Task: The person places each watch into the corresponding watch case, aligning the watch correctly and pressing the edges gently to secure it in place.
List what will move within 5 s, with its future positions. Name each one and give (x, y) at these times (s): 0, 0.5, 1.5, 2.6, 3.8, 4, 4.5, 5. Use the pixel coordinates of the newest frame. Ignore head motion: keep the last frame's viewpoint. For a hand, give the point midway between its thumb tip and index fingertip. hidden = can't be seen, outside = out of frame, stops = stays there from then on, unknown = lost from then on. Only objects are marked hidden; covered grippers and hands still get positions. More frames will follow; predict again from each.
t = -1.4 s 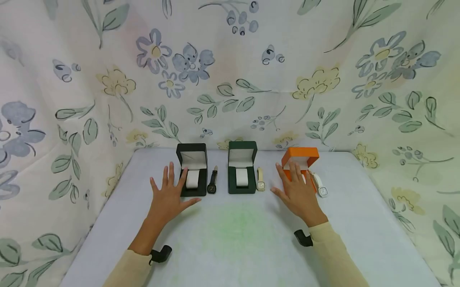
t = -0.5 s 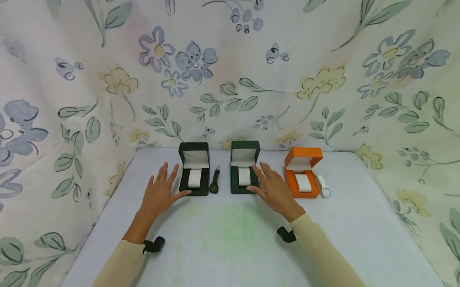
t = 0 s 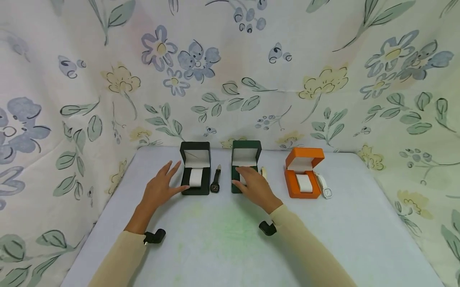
black wristwatch: (215, 187) (215, 187) (215, 186) (216, 181) (217, 181) (216, 181) (218, 181) (229, 176)
white watch cushion: (195, 178) (195, 178) (195, 178) (196, 178) (195, 179) (195, 180) (195, 176) (206, 180)
left hand: (182, 176) (185, 175) (191, 178) (192, 179) (195, 180) (194, 181) (192, 177) (204, 181)
right hand: (233, 176) (221, 182) (216, 189) (217, 181) (218, 181) (217, 182) (220, 181) (232, 175)

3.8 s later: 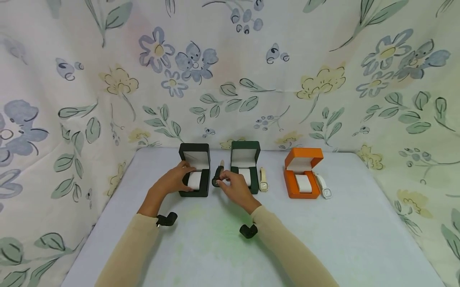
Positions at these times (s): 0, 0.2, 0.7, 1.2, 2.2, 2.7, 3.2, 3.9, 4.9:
black wristwatch: (216, 182) (215, 182) (217, 181) (227, 176) (237, 182) (237, 181) stops
white watch cushion: (194, 180) (194, 181) (194, 177) (204, 181) (226, 181) (227, 178) stops
left hand: (193, 181) (193, 183) (191, 178) (202, 182) (223, 182) (225, 180) stops
right hand: (217, 182) (216, 183) (218, 182) (230, 176) (238, 179) stops

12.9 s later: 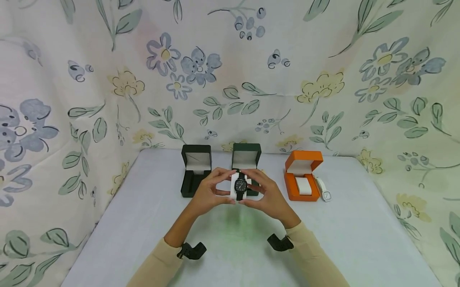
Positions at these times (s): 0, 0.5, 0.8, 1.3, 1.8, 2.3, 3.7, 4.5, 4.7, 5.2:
black wristwatch: (241, 186) (240, 187) (239, 187) (236, 186) (229, 185) (220, 188) (201, 180) (197, 178) stops
white watch cushion: (239, 186) (238, 187) (238, 187) (235, 186) (229, 185) (219, 189) (201, 182) (197, 180) stops
left hand: (235, 187) (234, 189) (234, 188) (231, 188) (225, 187) (216, 190) (196, 181) (191, 179) stops
right hand: (240, 188) (239, 189) (238, 188) (236, 188) (230, 187) (222, 189) (204, 181) (199, 180) stops

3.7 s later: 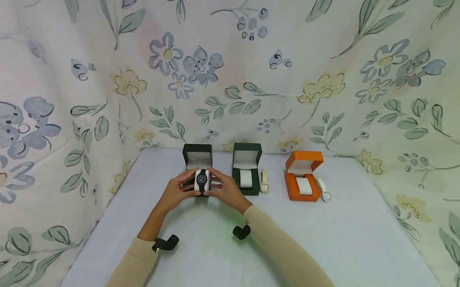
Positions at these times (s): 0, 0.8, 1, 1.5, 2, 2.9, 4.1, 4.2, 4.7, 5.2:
left hand: (197, 181) (192, 179) (192, 178) (194, 177) (192, 176) (193, 177) (190, 178) (189, 179) (183, 178) (186, 183)
right hand: (205, 181) (200, 179) (200, 179) (200, 177) (200, 177) (199, 177) (203, 169) (205, 164) (206, 146) (205, 144)

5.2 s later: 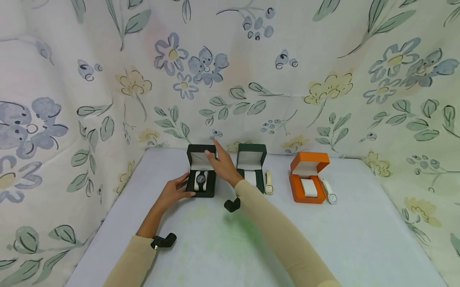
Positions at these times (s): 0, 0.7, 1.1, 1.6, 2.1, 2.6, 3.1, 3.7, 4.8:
black hinged watch case: (201, 171) (201, 172) (201, 173) (201, 175) (200, 178) stops
right hand: (209, 144) (208, 150) (207, 154) (205, 160) (204, 166) (204, 171) (205, 174) (204, 181) (205, 186)

